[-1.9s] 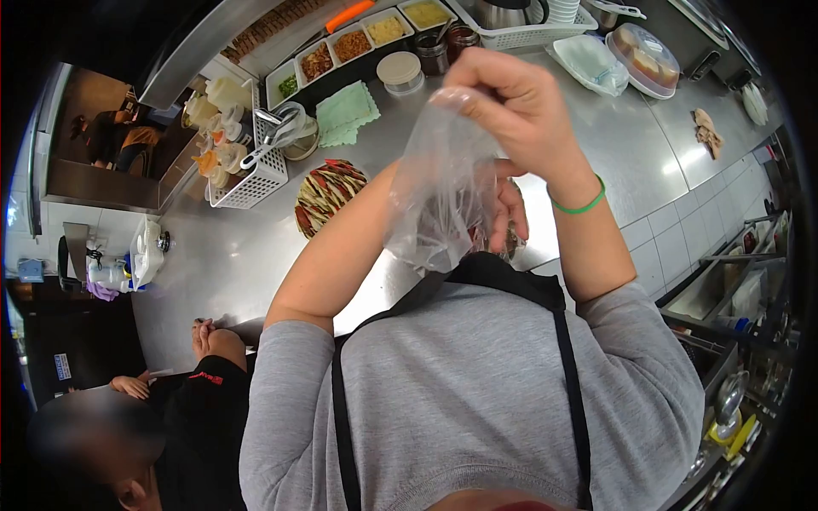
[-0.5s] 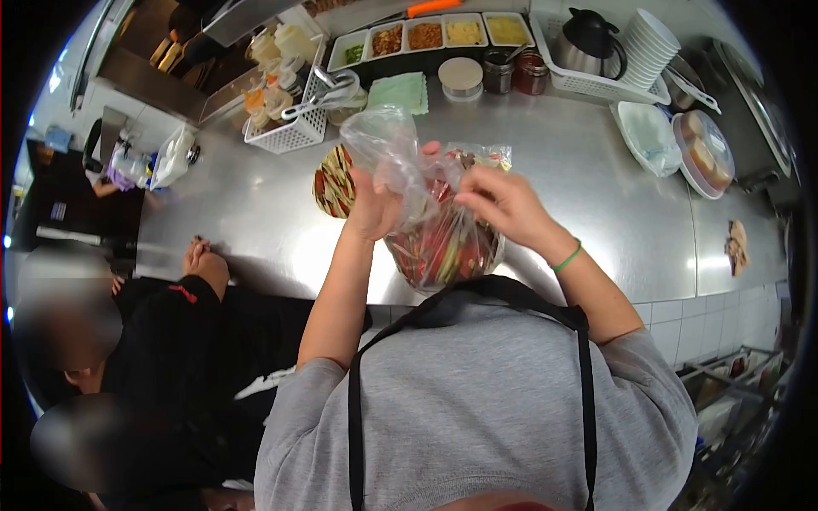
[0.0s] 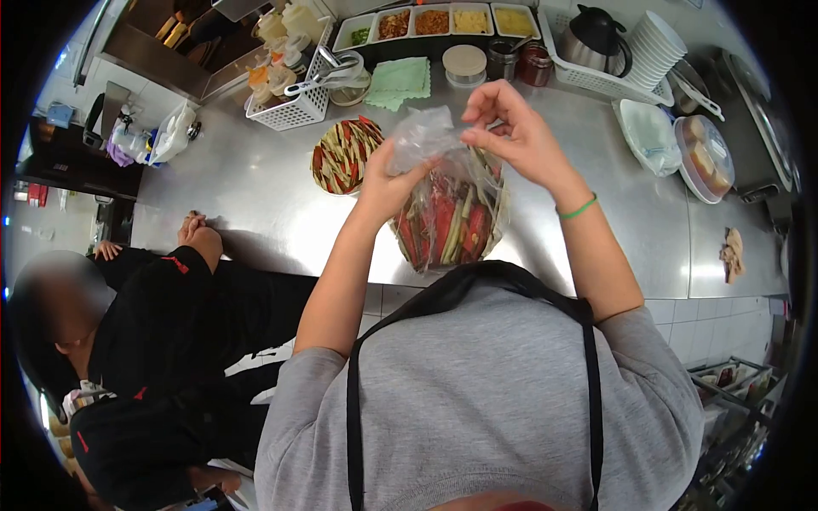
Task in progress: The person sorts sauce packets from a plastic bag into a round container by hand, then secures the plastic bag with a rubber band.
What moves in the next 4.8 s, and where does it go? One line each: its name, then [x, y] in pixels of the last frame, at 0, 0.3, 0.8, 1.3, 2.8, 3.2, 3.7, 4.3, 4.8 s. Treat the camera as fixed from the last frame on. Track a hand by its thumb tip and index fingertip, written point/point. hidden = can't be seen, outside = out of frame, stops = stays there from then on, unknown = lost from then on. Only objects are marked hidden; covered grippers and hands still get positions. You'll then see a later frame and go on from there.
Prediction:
clear plastic bag of sauce packets: [447, 204] [442, 204] [446, 202] [447, 208] [464, 188] [464, 187] [464, 171] [478, 172] [466, 175]
green rubber band: [579, 210] [561, 229] [536, 238] [543, 231] [527, 220] hidden hidden hidden [413, 87]
left hand: [440, 168]/[429, 136] [422, 138]/[408, 119] [448, 135]/[436, 113] [467, 248]/[456, 155] [470, 157]/[459, 134] [485, 143]/[471, 126] [550, 237]/[559, 204] [485, 157]/[478, 160] [403, 75]/[392, 79]
right hand: [461, 147]/[468, 121] [443, 198]/[445, 131] [424, 195]/[437, 138] [439, 165]/[425, 142] [444, 184]/[438, 148] [447, 158]/[442, 139] [457, 134]/[451, 119] [457, 139]/[454, 121] [456, 149]/[442, 126]

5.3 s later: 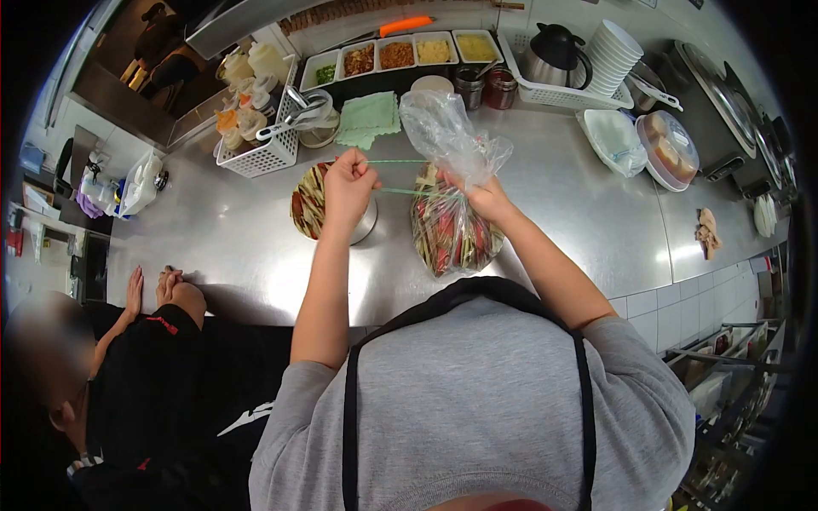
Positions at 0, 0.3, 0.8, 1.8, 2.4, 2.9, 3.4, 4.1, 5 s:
green rubber band: [403, 176] [407, 177] [415, 175] [464, 194] [457, 193] [451, 192] [446, 191] hidden hidden
left hand: [384, 168]/[367, 173] [381, 162]/[374, 177] [364, 158]/[380, 166] [477, 212]/[462, 160] [468, 204]/[478, 185] [463, 202]/[461, 187] [464, 205]/[469, 185] [451, 198]/[457, 185] [448, 186]/[446, 164]
right hand: [447, 177]/[438, 165] [448, 179]/[438, 169] [449, 179]/[440, 173] [461, 169]/[455, 155] [483, 142]/[472, 118] [468, 200]/[461, 179] [462, 209]/[473, 201] [454, 229]/[466, 217] [479, 218]/[493, 212]

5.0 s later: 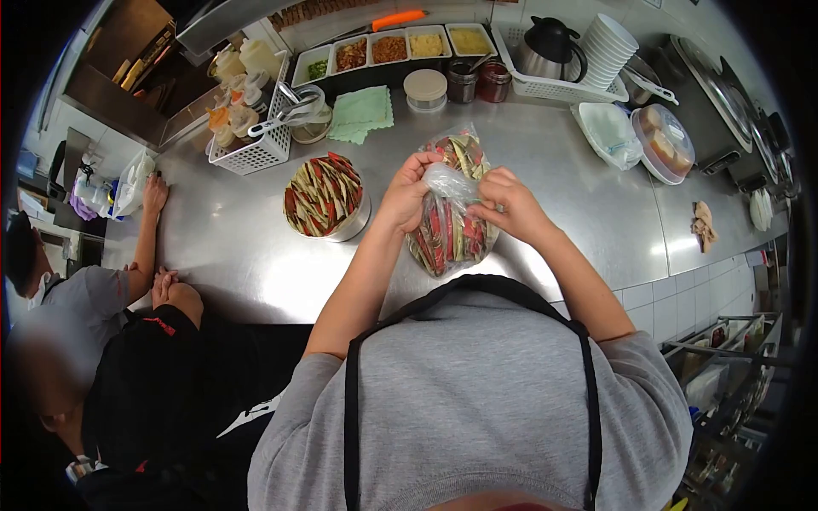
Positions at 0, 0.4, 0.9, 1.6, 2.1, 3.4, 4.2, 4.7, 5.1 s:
clear plastic bag of sauce packets: [451, 210] [453, 209] [451, 209] [451, 207] [450, 208] [452, 211] [455, 211] [440, 221] [444, 217]
green rubber band: hidden hidden hidden [432, 189] [434, 192] hidden [447, 198] [448, 194] [450, 192]
left hand: [442, 179]/[440, 157] [437, 195]/[453, 173] [433, 192]/[438, 167] [411, 170]/[418, 163] [406, 169]/[412, 170] [433, 207]/[428, 198] [429, 191]/[423, 183] [430, 190]/[422, 177] [430, 193]/[419, 188]
right hand: [474, 212]/[489, 206] [475, 214]/[489, 206] [464, 238]/[478, 228] [457, 231]/[468, 218] [500, 185]/[491, 204] [426, 200]/[419, 144] [437, 203]/[437, 170] [441, 204]/[445, 176] [441, 203]/[436, 183]

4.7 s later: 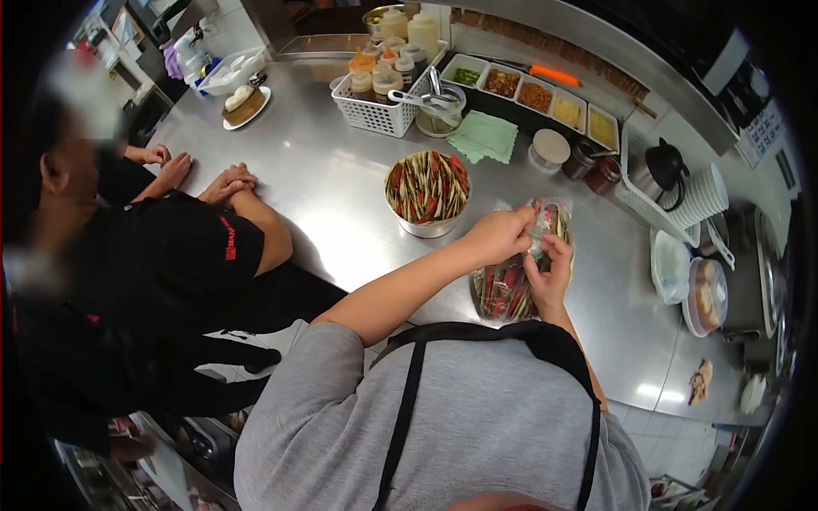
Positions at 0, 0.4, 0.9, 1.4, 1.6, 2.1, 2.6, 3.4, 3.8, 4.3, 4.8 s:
left hand: [525, 239]/[524, 224] [523, 241]/[515, 231] [529, 237]/[525, 226] [535, 241]/[538, 233] [535, 245]/[541, 236] [534, 247]/[539, 243] [535, 238]/[541, 237] [545, 263]/[541, 256] [536, 242]/[526, 241] [536, 249]/[525, 246] [536, 221]/[533, 212]
right hand: [526, 255]/[542, 235] [528, 254]/[535, 236] [534, 247]/[541, 240] [540, 249]/[554, 239] [540, 252]/[555, 239] [540, 249]/[553, 235] [542, 251]/[553, 227] [542, 247]/[556, 232] [538, 247]/[553, 233] [539, 249]/[555, 239] [531, 249]/[543, 240]

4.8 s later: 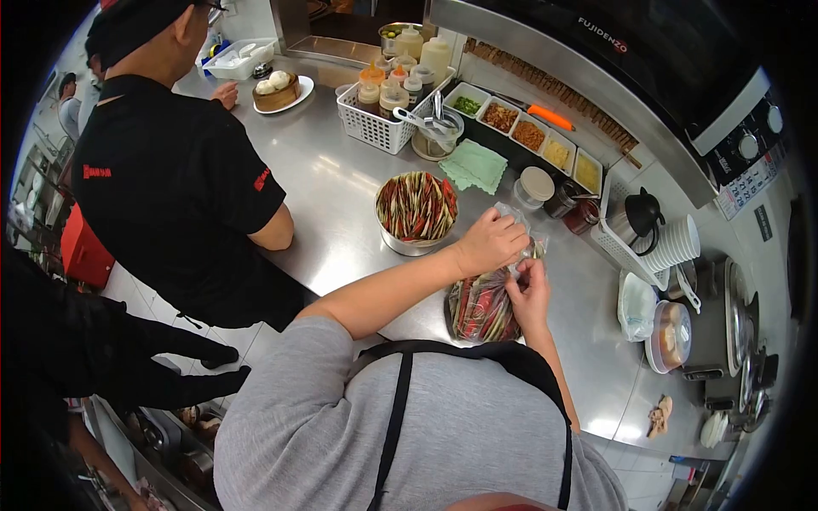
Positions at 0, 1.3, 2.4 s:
clear plastic bag of sauce packets: [492, 287] [497, 290] [540, 295]
left hand: [518, 251]/[516, 242] [489, 269]/[484, 263] [519, 306]/[522, 277]
right hand: [508, 277]/[520, 270] [521, 272]/[526, 264] [579, 248]/[588, 237]

